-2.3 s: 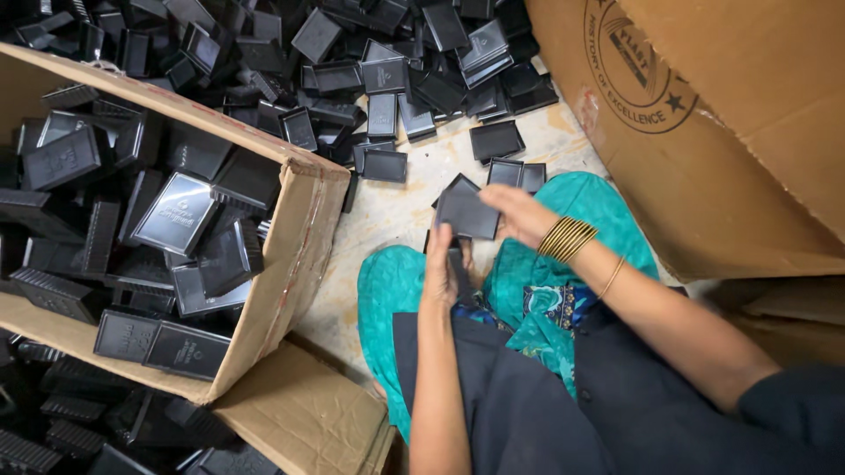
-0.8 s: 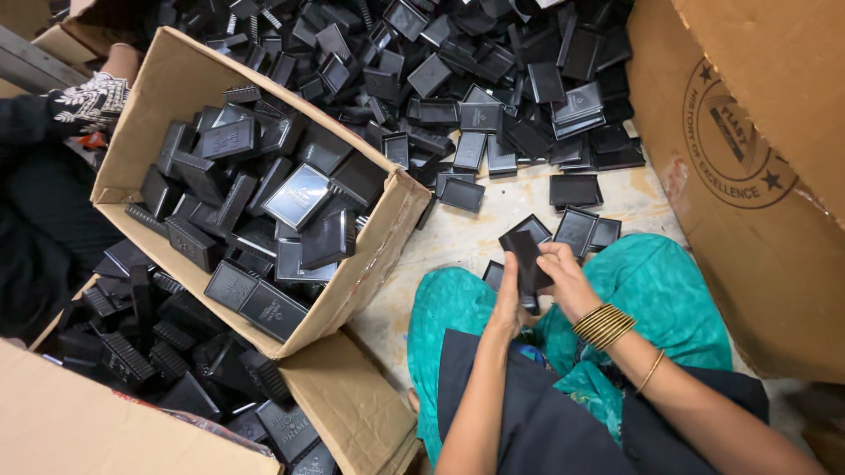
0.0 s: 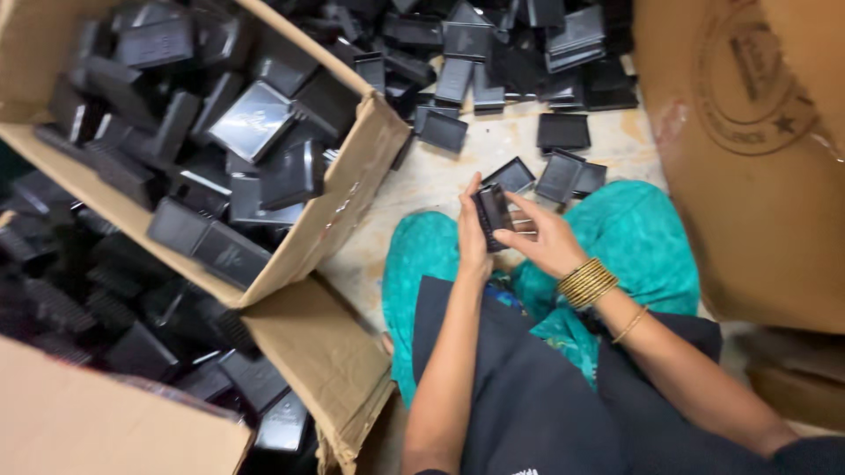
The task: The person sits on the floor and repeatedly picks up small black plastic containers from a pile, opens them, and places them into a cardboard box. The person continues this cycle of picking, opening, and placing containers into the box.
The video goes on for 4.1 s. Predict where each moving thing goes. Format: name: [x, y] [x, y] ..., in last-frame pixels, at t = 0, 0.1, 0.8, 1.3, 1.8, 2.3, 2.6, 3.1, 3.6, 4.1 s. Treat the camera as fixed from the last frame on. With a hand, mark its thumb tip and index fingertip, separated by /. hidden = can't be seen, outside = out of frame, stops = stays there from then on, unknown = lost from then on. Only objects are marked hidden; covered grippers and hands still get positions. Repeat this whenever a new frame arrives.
black plastic container lid: [488, 216] [493, 217] [519, 264] [360, 141] [342, 144] stops
black plastic container base: [496, 214] [500, 215] [521, 265] [359, 145] [340, 147] stops
left hand: [461, 191]/[477, 170] [464, 195]/[481, 173] [470, 226]/[494, 241] [430, 232]/[455, 208] [456, 198]/[472, 197] [398, 293]/[400, 293] [399, 325]/[388, 312] [383, 314]/[393, 299] [406, 356]/[418, 336] [533, 454]/[515, 364]
right hand: [497, 236]/[503, 191] [499, 243]/[506, 192] [527, 288]/[531, 259] [446, 184]/[426, 105] [578, 225]/[568, 209] [636, 201]/[617, 193] [615, 206]/[599, 199] [606, 210]/[598, 208] [618, 222]/[604, 216] [672, 261]/[657, 254]

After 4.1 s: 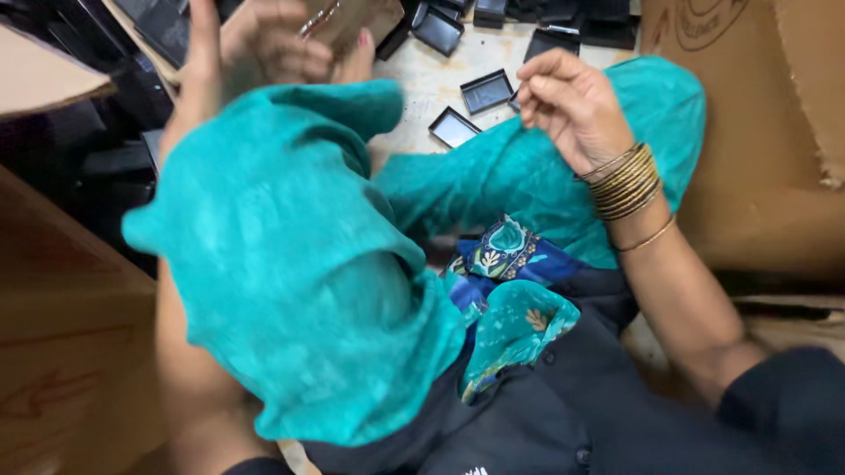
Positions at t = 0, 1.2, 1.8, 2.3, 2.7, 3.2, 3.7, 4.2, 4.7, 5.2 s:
black plastic container base: [437, 29] [437, 29] [437, 29] [437, 29] [447, 47] [387, 98] [408, 110] [378, 85] [386, 74] [393, 74]
black plastic container lid: [454, 128] [454, 128] [454, 128] [454, 128] [454, 128] [447, 130] [436, 54] [395, 73] outside [394, 58]
left hand: [241, 33]/[289, 20] [288, 88]/[339, 104] [406, 40]/[388, 29] [389, 64]/[395, 63] [386, 75]/[390, 74] [365, 76]/[377, 75] [373, 72]/[393, 67] [366, 74]/[373, 78] [366, 77]/[376, 75] [383, 66]/[387, 64]
right hand: [539, 86]/[528, 79] [544, 52]/[531, 68] [477, 51]/[471, 50] [457, 107]/[458, 93] [449, 69]/[454, 55] [445, 143]/[449, 118] [440, 58]/[440, 51] [396, 103]/[411, 65] [443, 35]/[456, 12] [403, 73]/[403, 37]

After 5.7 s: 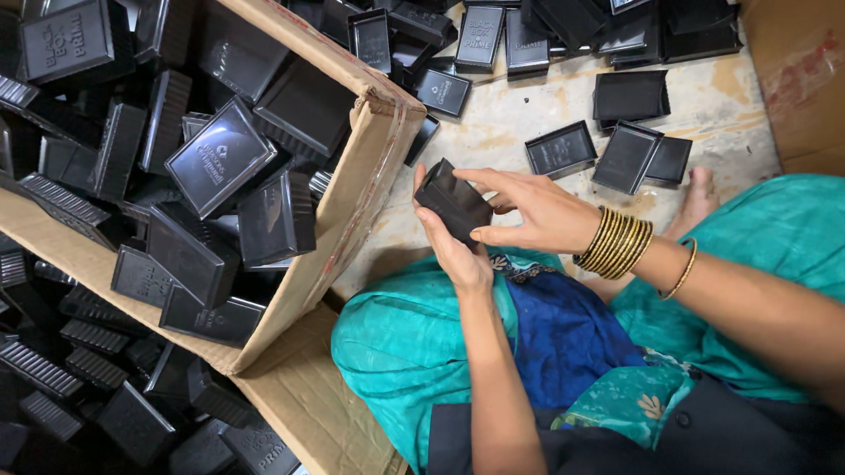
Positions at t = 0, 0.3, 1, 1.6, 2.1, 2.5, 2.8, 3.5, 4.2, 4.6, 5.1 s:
black plastic container base: [452, 203] [450, 204] [454, 207] [483, 176] [490, 273] [462, 242] [476, 242] [170, 168] stops
black plastic container lid: [457, 201] [455, 201] [458, 206] [483, 177] [489, 273] [461, 243] [476, 243] [166, 167] stops
left hand: [415, 211]/[421, 169] [417, 215]/[418, 171] [424, 218]/[425, 172] [433, 265]/[469, 224] [404, 234]/[422, 219] [451, 209]/[441, 221] [442, 207]/[455, 212] [384, 229]/[397, 222] [411, 236]/[417, 214] [436, 230]/[444, 219] [436, 223]/[445, 211]
right hand: [479, 240]/[457, 170] [480, 239]/[457, 166] [480, 250]/[453, 173] [495, 206]/[480, 160] [498, 278]/[482, 243] [491, 244]/[485, 209] [503, 246]/[507, 221] [427, 30]/[417, 2] [507, 199]/[464, 171] [500, 238]/[478, 217] [503, 229]/[477, 209]

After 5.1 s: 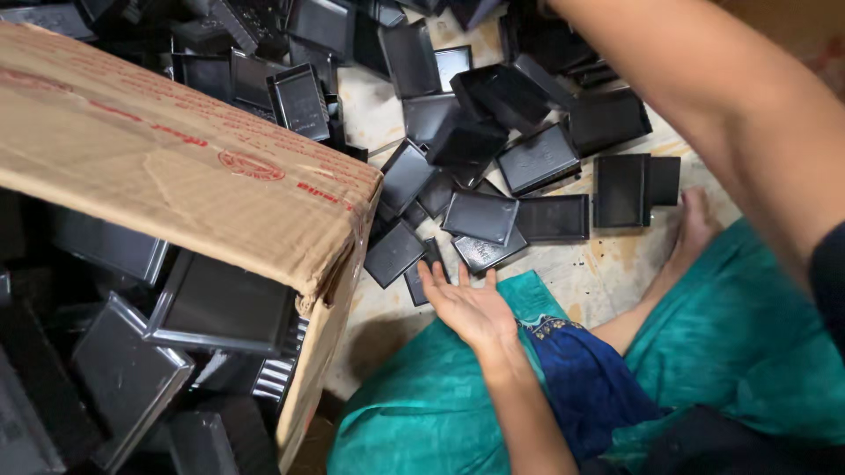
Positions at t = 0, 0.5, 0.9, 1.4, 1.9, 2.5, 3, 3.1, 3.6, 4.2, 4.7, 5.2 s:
black plastic container base: hidden hidden hidden [500, 213] [411, 274] [461, 261] [458, 266] [460, 265] [460, 312] [455, 466] stops
black plastic container lid: hidden hidden hidden hidden [442, 237] [469, 255] [463, 261] [465, 261] [463, 310] [455, 466] stops
black plastic container base: hidden hidden hidden hidden [516, 199] [516, 199] [516, 199] [516, 199] [516, 199] [516, 199] [454, 291] [430, 333]
left hand: [417, 275]/[421, 253] [411, 265]/[419, 239] [401, 278]/[402, 249] [438, 259]/[431, 219] [381, 290]/[379, 253] [421, 267]/[406, 231] [422, 280]/[416, 230] [420, 281]/[418, 229] [385, 332]/[399, 322] [366, 329]/[377, 324] [429, 277]/[407, 253] [361, 335]/[374, 274]
right hand: [490, 265]/[457, 247] [454, 212]/[445, 189] [535, 238]/[495, 185] [504, 186]/[491, 165] [468, 248]/[464, 224] [485, 301]/[467, 231] [481, 301]/[455, 221] [480, 303]/[454, 220] [489, 322]/[466, 286] [490, 240]/[462, 221] [457, 267]/[439, 243] [462, 192]/[454, 168]

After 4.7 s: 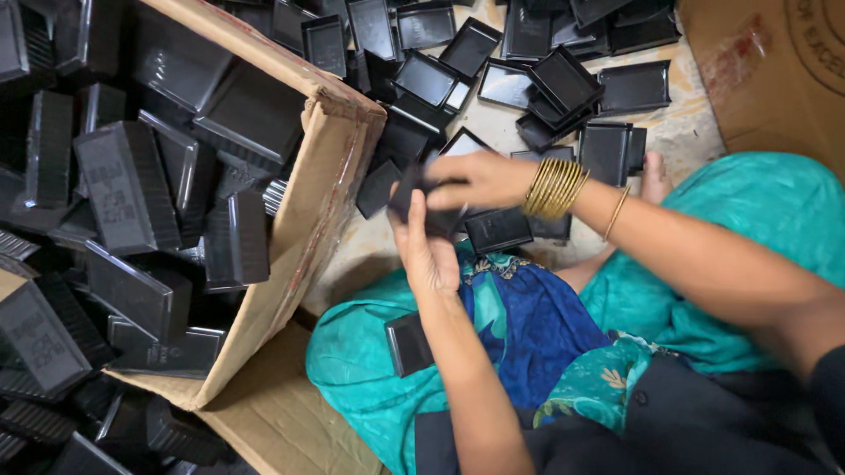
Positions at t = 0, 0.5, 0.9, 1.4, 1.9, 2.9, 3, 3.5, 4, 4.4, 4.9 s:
black plastic container base: [409, 343] [409, 343] [409, 343] [409, 343] [409, 343] [409, 343] [409, 343] [409, 343] [439, 397] [451, 354] [112, 188]
black plastic container lid: [409, 343] [409, 343] [409, 343] [409, 343] [409, 343] [409, 343] [409, 343] [409, 343] [439, 397] [451, 354] [112, 188]
black plastic container base: [425, 201] [399, 221] [391, 225] [406, 225] [422, 217] [419, 274] [425, 250] [439, 295] [423, 315] [407, 335] [181, 223]
black plastic container lid: hidden [427, 99] [409, 214] [426, 191] [427, 212] [419, 272] [425, 249] [438, 294] [424, 313] [408, 333] [177, 223]
left hand: [410, 202]/[395, 187] [344, 236]/[363, 191] [382, 212]/[367, 193] [364, 218]/[377, 181] [376, 214]/[386, 175] [333, 280]/[387, 277] [341, 290]/[369, 262] [310, 336]/[335, 274] [496, 417]/[504, 365] outside [247, 439]/[311, 405]
right hand: [432, 189]/[421, 173] [448, 136]/[444, 115] [439, 240]/[429, 220] [435, 221]/[436, 159] [434, 247]/[406, 174] [451, 285]/[434, 257] [445, 255]/[430, 222] [440, 313]/[417, 291] [474, 390]/[441, 359] [434, 348]/[396, 298] [404, 168]/[397, 166]

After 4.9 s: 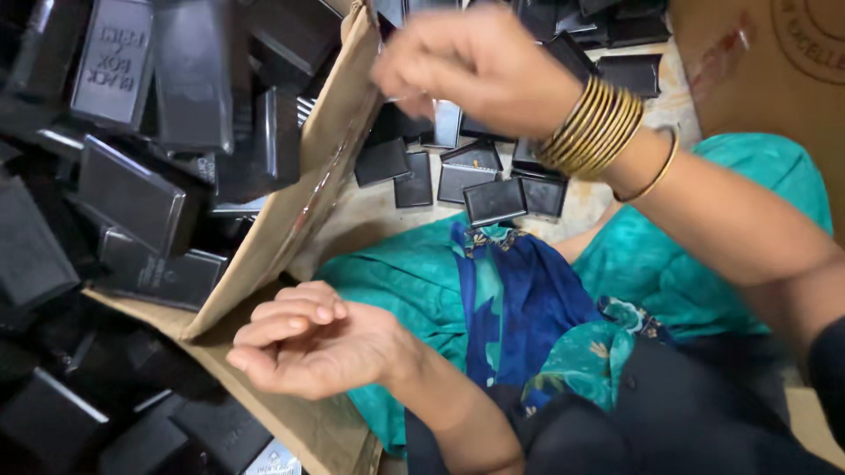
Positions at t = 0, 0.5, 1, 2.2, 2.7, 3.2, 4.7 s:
black plastic container base: [467, 182] [435, 161] [420, 175] [424, 178] [437, 207] [171, 116] [172, 42]
black plastic container lid: [567, 61] [567, 61] [559, 52] [433, 171] [439, 205] [173, 116] [172, 42]
left hand: [238, 359]/[309, 330] [403, 171]/[366, 168] [400, 168]/[371, 169] [377, 177]/[391, 146] [367, 196]/[393, 203] [296, 268]/[356, 230] [456, 178]/[408, 139]
right hand: [423, 91]/[413, 95] [448, 190]/[442, 159] [532, 86]/[548, 50] [447, 206]/[429, 146] [455, 225]/[448, 189] [259, 152]/[178, 129] [558, 32]/[587, 11]

